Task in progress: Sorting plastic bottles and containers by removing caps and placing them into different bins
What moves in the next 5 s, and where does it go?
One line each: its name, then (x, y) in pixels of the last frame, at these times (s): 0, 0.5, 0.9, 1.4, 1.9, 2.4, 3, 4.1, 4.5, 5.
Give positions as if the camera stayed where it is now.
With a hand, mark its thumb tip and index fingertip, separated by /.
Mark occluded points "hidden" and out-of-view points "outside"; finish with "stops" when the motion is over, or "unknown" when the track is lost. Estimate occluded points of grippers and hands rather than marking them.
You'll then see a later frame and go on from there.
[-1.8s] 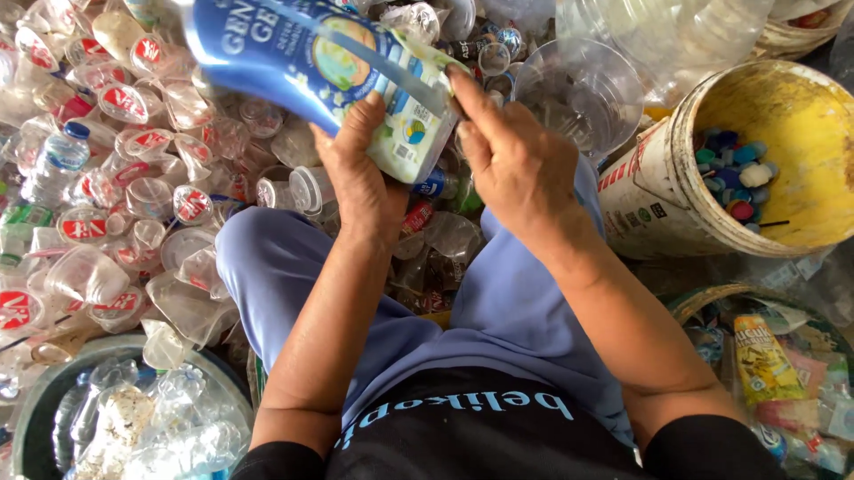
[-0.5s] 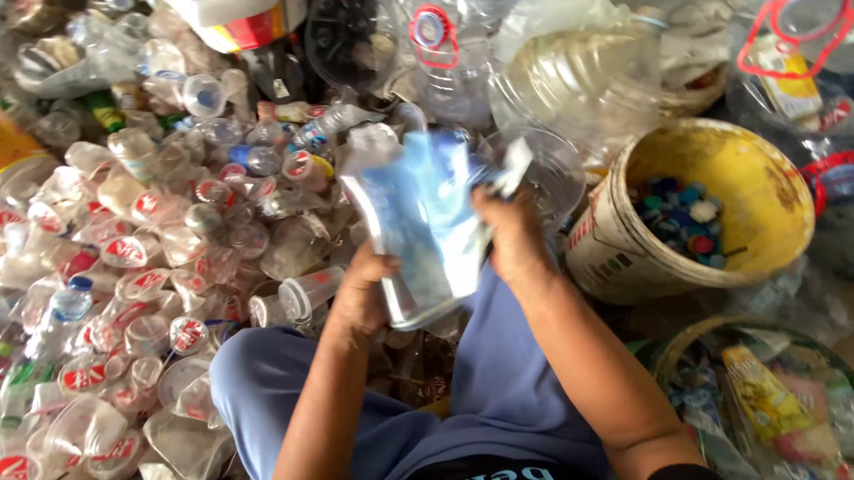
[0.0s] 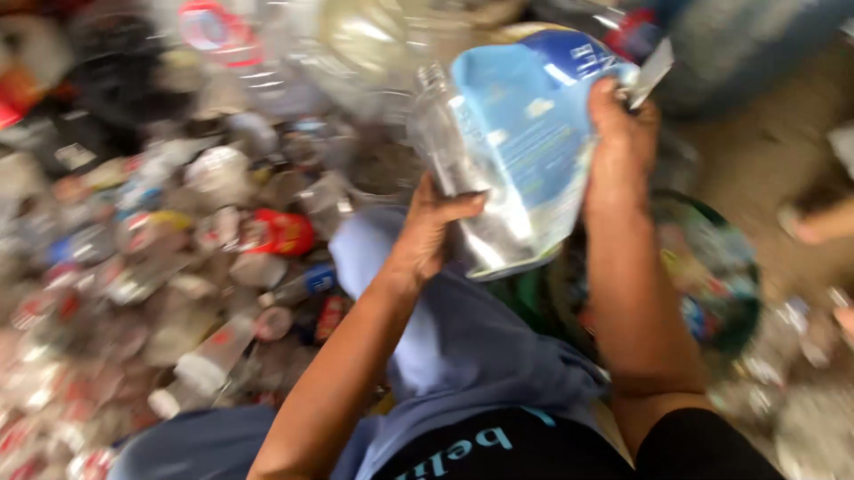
large clear detergent bottle: (478, 180) (544, 173) (507, 176) (515, 176) (262, 247) outside outside stops
blue detergent label sleeve: (534, 133) (687, 254) (618, 285) stops
blue-handled knife: (643, 87) (822, 317) (738, 295) (652, 273) hidden hidden outside (252, 272) (261, 167) (274, 176)
clear plastic snack jar: (260, 231) (260, 231) (260, 231) (260, 231) (260, 231) (260, 231) (260, 231) (274, 247) (216, 174) (220, 161)
red jar lid: (296, 233) (296, 233) (296, 233) (296, 233) hidden hidden hidden (302, 261) (212, 230) (216, 220)
red and brown Cho Cho label: (258, 231) (258, 231) (258, 231) (258, 231) (258, 231) (258, 231) (258, 231) (275, 252) (207, 166) (205, 147)
left hand: (479, 210)/(465, 173) (587, 203)/(560, 173) (539, 191)/(511, 170) (507, 217)/(480, 173) (256, 383)/(161, 359) outside outside (138, 307)/(137, 305) (132, 297)/(145, 289) (154, 284)/(188, 268)
right hand: (599, 92)/(590, 95) (751, 243)/(776, 253) (581, 285)/(583, 278) (654, 298)/(658, 240) (312, 316)/(261, 267) outside outside (251, 257)/(247, 220) (207, 115)/(201, 114) (215, 90)/(198, 87)

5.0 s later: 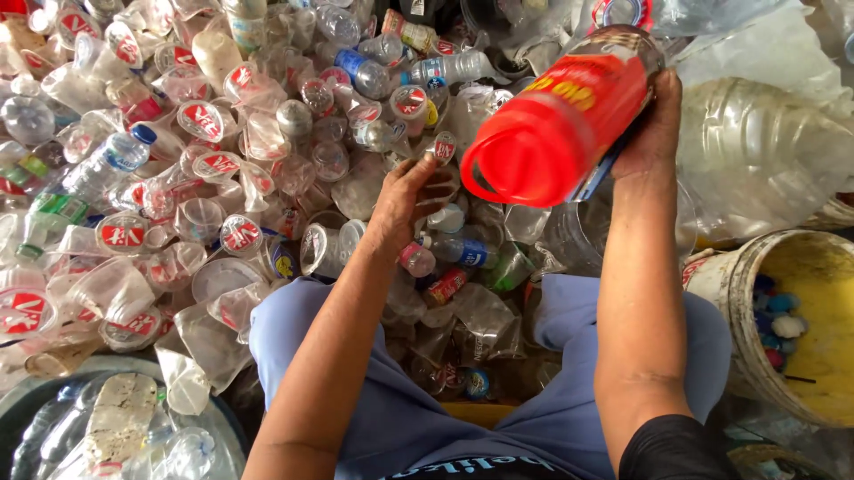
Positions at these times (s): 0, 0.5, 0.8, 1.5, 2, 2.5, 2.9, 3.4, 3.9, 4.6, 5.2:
blue-handled knife: (596, 176) (597, 189) (603, 210) (614, 247) (620, 267) (602, 283) (662, 310) (734, 343) (805, 375) (695, 285) (645, 238)
clear plastic snack jar: (567, 117) (487, 166) (472, 181) (476, 195) (513, 201) (496, 219) (493, 245) (478, 313) (537, 272) (616, 229) (548, 220)
red jar lid: (518, 160) (413, 186) (378, 160) (485, 154) (565, 193) (551, 214) (544, 212) (540, 264) (751, 331) stops
red and brown Cho Cho label: (580, 100) (476, 169) (481, 184) (471, 214) (507, 203) (492, 220) (488, 250) (475, 318) (533, 286) (614, 252) (554, 234)
left hand: (424, 156)/(444, 163) (384, 163)/(435, 156) (366, 165)/(386, 131) (500, 249)/(432, 163) (502, 256)/(458, 161) (426, 199)/(427, 176) (443, 206)/(449, 216) (440, 313)/(468, 263) (510, 307)/(546, 250) (610, 285)/(545, 176) (542, 235)/(542, 219)
right hand: (667, 78)/(643, 55) (531, 243)/(563, 92) (528, 255)/(565, 137) (530, 250)/(556, 189) (544, 193)/(559, 159) (536, 219)/(546, 178) (548, 263)/(548, 178) (593, 338)/(573, 237) outside (615, 284)/(681, 217) (634, 250)/(631, 236)

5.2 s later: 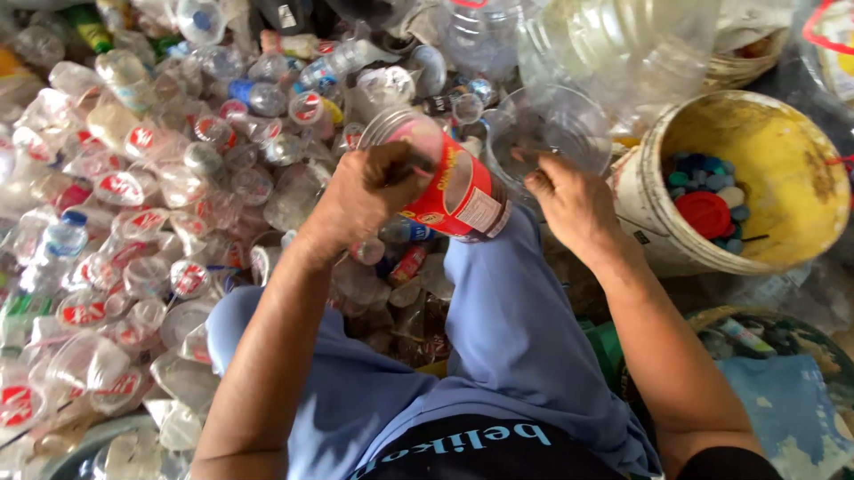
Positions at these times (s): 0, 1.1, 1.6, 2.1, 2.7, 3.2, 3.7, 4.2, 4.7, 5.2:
blue-handled knife: (534, 163) (443, 145) (344, 198) (351, 232) (331, 245) (336, 254) (421, 215) (494, 182) (556, 154) hidden
clear plastic snack jar: (438, 176) (286, 194) (286, 194) (338, 187) (309, 184) (285, 186) (347, 217) (371, 221) (481, 171) (794, 364)
red and brown Cho Cho label: (447, 187) (289, 189) (281, 187) (332, 185) (302, 176) (276, 176) (349, 187) (384, 205) (504, 130) (800, 371)
left hand: (431, 191)/(429, 177) (299, 233)/(292, 233) (305, 240)/(298, 238) (316, 267)/(295, 234) (354, 275)/(344, 241) (348, 273)/(333, 236) (373, 287)/(374, 251) (377, 280)/(386, 274) (495, 158)/(496, 162) (772, 357)/(750, 352)
right hand: (527, 176)/(523, 165) (444, 158)/(434, 114) (358, 222)/(333, 154) (371, 245)/(341, 184) (347, 257)/(318, 198) (352, 263)/(321, 200) (404, 145)/(383, 114) (393, 213)/(413, 172) (528, 146)/(559, 138) (816, 399)/(843, 419)

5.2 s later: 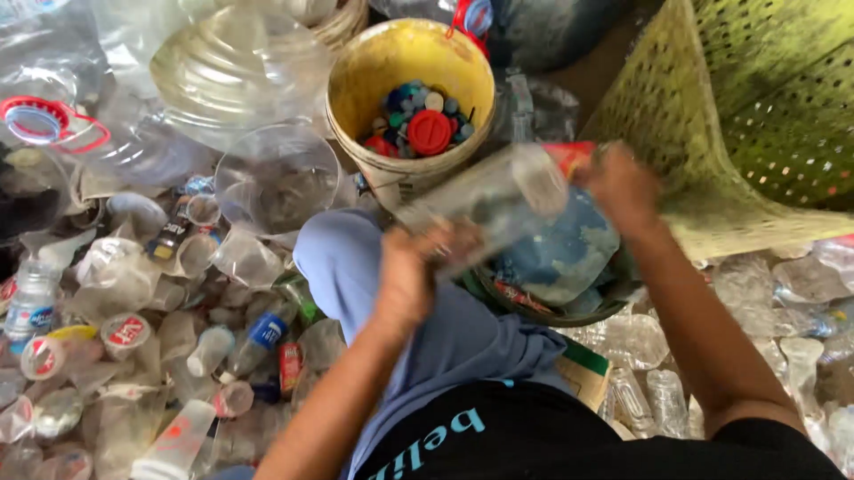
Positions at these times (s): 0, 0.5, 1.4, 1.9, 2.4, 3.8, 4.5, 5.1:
blue-handled knife: hidden hidden hidden hidden hidden (142, 320) (177, 341) hidden
clear plastic snack jar: (480, 207) (382, 181) outside outside hidden hidden hidden hidden
red and brown Cho Cho label: (571, 160) (578, 204) hidden hidden hidden (513, 247) stops
small clear ribbed bottle: hidden hidden hidden hidden hidden (76, 340) (131, 354) (194, 336)
small red and white bottle label: hidden hidden hidden hidden hidden (128, 351) (159, 348) hidden
left hand: (461, 218)/(460, 222) (374, 218)/(381, 208) outside outside outside outside/(37, 300) (1, 347)/(93, 312) (96, 334)/(149, 301)
right hand: (589, 170)/(611, 167) (578, 253)/(591, 227) outside outside outside (150, 356)/(127, 284) (144, 375)/(156, 368) unknown

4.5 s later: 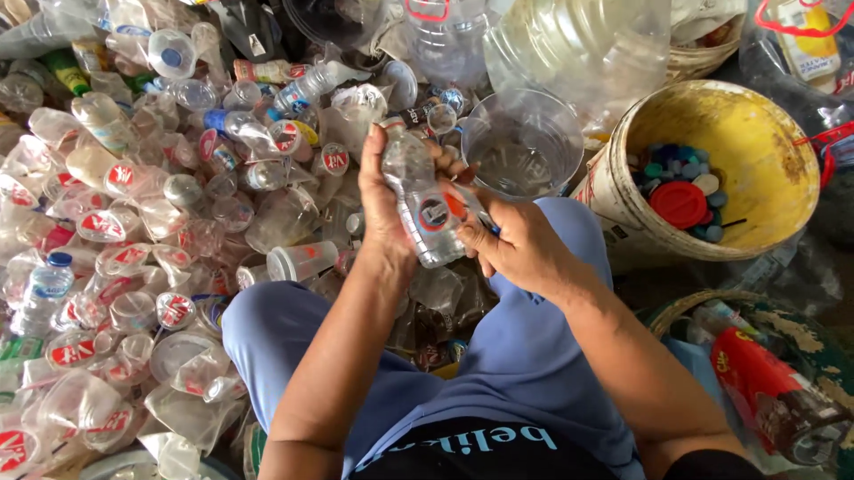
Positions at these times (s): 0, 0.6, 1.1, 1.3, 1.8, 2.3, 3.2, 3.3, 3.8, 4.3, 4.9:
blue-handled knife: (487, 224) hidden hidden hidden outside hidden hidden hidden hidden hidden (644, 234)
small clear ribbed bottle: (422, 197) (435, 215) (381, 276) (191, 399) outside hidden hidden hidden hidden hidden hidden
clear Aqua water bottle: (40, 293) (40, 293) (40, 293) (40, 293) (40, 293) (75, 318) (314, 204) (369, 232) (488, 175) (584, 174) (611, 217)
blue bottle cap: (60, 259) (60, 259) (60, 259) (60, 259) (60, 259) (129, 231) (310, 158) (381, 176) (670, 98) hidden hidden
blue Aqua bottle label: (49, 280) (49, 280) (49, 280) (49, 280) (49, 280) (89, 299) (316, 204) (374, 219) (489, 148) (582, 162) (610, 199)
left hand: (373, 123)/(429, 148) (394, 158)/(426, 163) (327, 234)/(344, 239) (107, 428)/(129, 392) outside outside (354, 235)/(314, 196) (398, 259)/(378, 211) (441, 147)/(498, 153) (565, 134)/(580, 114) (590, 147)/(602, 156)

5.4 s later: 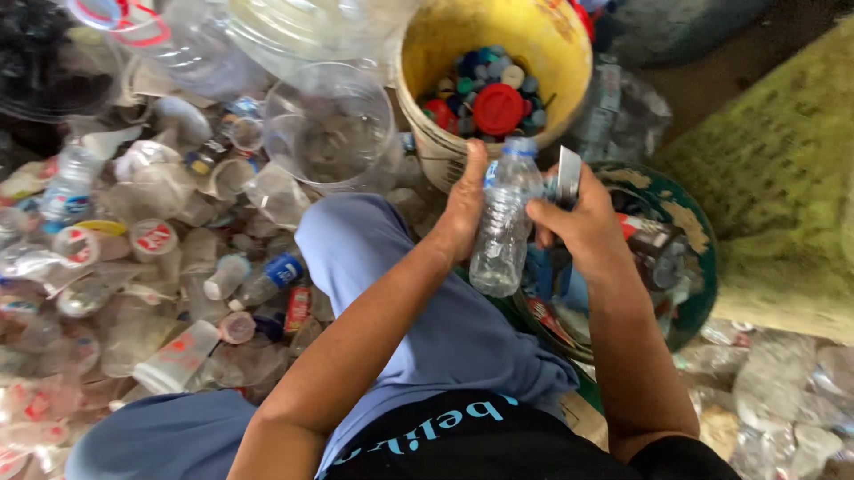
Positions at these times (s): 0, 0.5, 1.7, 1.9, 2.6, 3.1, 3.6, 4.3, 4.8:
blue-handled knife: (567, 187) (673, 204) (339, 197) (284, 196) outside outside outside outside (130, 393)
clear Aqua water bottle: (504, 220) (535, 254) (323, 130) (153, 212) outside outside hidden hidden hidden
blue Aqua bottle label: (510, 187) (639, 208) hidden hidden hidden hidden hidden hidden hidden
left hand: (480, 132)/(509, 163) (555, 219)/(537, 173) (294, 111)/(319, 115) (160, 192)/(157, 184) outside outside outside outside outside
right hand: (527, 199)/(541, 181) (624, 219)/(646, 206) (351, 161)/(355, 117) (245, 229)/(237, 184) outside outside outside outside (56, 424)/(69, 402)

